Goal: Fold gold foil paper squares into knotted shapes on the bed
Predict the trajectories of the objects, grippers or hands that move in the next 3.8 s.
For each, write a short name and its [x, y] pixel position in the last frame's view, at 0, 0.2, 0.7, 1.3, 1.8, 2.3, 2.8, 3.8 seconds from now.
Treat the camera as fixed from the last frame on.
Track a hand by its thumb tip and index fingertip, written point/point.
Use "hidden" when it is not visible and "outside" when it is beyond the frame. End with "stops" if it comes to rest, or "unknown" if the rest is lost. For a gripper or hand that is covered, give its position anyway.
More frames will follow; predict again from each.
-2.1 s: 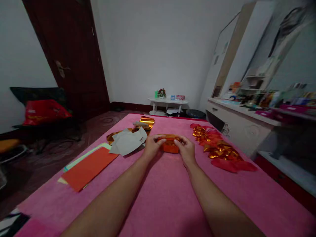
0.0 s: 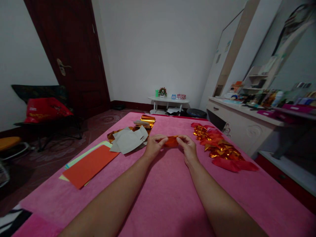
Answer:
left hand: [168, 139]/[169, 139] [169, 139]/[170, 140] [165, 137]/[165, 137] [166, 137]/[164, 135] [167, 135]/[167, 136] [172, 134]/[173, 135] [167, 132]/[168, 133] [170, 138]/[168, 140]
right hand: [178, 138]/[179, 137] [179, 137]/[179, 137] [181, 137]/[183, 137] [180, 137]/[183, 138] [176, 135]/[175, 131] [176, 135]/[173, 136] [178, 134]/[177, 136] [174, 137]/[173, 139]

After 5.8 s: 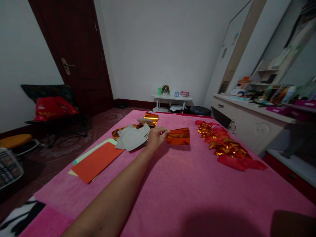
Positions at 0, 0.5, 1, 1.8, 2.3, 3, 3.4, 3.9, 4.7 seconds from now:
gold foil paper square with grey backing: [178, 136] [178, 137] [176, 140] [173, 145] [177, 146] [180, 144] [177, 145] [172, 145] [176, 149]

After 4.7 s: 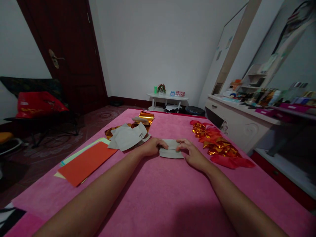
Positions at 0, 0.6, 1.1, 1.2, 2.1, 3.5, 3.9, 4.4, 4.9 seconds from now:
right hand: [185, 153]/[177, 149] [179, 148]/[180, 153] [179, 149]/[179, 147] [179, 149]/[179, 149] [175, 148]/[178, 147] [174, 149]/[178, 155] [177, 152]/[177, 156] [182, 145]/[184, 151] [180, 154]/[176, 153]

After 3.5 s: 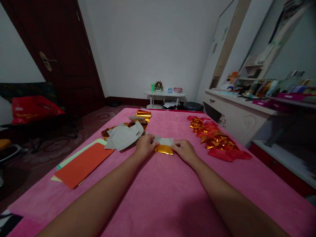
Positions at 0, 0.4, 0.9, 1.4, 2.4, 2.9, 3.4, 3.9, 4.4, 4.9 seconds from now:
gold foil paper square with grey backing: [164, 146] [166, 147] [169, 146] [168, 145] [170, 147] [171, 148] [170, 148] [171, 148] stops
left hand: [159, 143]/[156, 142] [162, 144]/[163, 137] [173, 158]/[173, 151] [170, 154]/[174, 152] [170, 149]/[174, 149] [170, 150]/[173, 148] [171, 150]/[173, 148] [170, 148]/[169, 148] [172, 147]/[170, 148] [171, 150]/[172, 151]
right hand: [172, 146]/[175, 152] [175, 148]/[175, 152] [179, 141]/[182, 147] [178, 150]/[174, 150] [178, 151]/[176, 148] [178, 150]/[176, 148] [177, 148]/[176, 148] [175, 149]/[176, 148] [175, 153]/[175, 151] [176, 155]/[173, 153]

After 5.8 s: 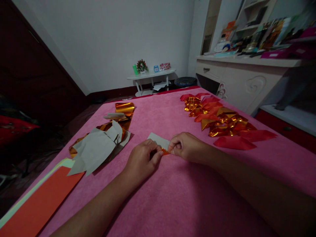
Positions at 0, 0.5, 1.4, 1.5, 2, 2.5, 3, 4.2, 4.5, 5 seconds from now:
gold foil paper square with grey backing: [159, 144] [159, 143] [159, 144] [159, 144] [159, 143] [168, 162] [164, 164] [163, 160] [166, 156] [170, 159]
left hand: [161, 152]/[161, 156] [160, 152]/[159, 157] [161, 151]/[158, 155] [160, 151]/[158, 151] [158, 151]/[162, 153] [160, 177]/[166, 173] [152, 183]/[165, 179] [163, 186]/[165, 183] [165, 176]/[163, 181] [168, 171]/[158, 162]
right hand: [174, 152]/[169, 154] [171, 153]/[170, 154] [171, 150]/[171, 151] [171, 150]/[171, 148] [166, 144]/[171, 143] [175, 171]/[183, 181] [179, 179]/[164, 175] [171, 166]/[173, 168] [168, 165]/[168, 146] [162, 150]/[167, 146]

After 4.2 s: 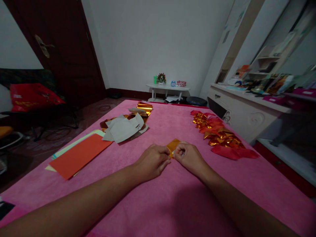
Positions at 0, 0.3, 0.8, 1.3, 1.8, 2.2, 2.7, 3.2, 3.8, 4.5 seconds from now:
gold foil paper square with grey backing: [173, 147] [175, 147] [176, 150] [180, 149] [177, 156] [172, 163] [153, 167] [165, 162] [167, 159] [165, 159]
left hand: [171, 162]/[171, 163] [173, 157]/[169, 161] [174, 156]/[168, 149] [173, 152]/[169, 151] [173, 146]/[169, 149] [171, 144]/[167, 149] [167, 155]/[162, 154] [177, 155]/[176, 154] [161, 168]/[165, 170] [160, 174]/[167, 172]
right hand: [177, 154]/[178, 156] [174, 154]/[176, 142] [171, 143]/[176, 142] [178, 139]/[183, 140] [172, 144]/[174, 147] [169, 147]/[172, 154] [170, 151]/[171, 154] [175, 168]/[170, 167] [172, 164]/[171, 170] [172, 165]/[170, 169]

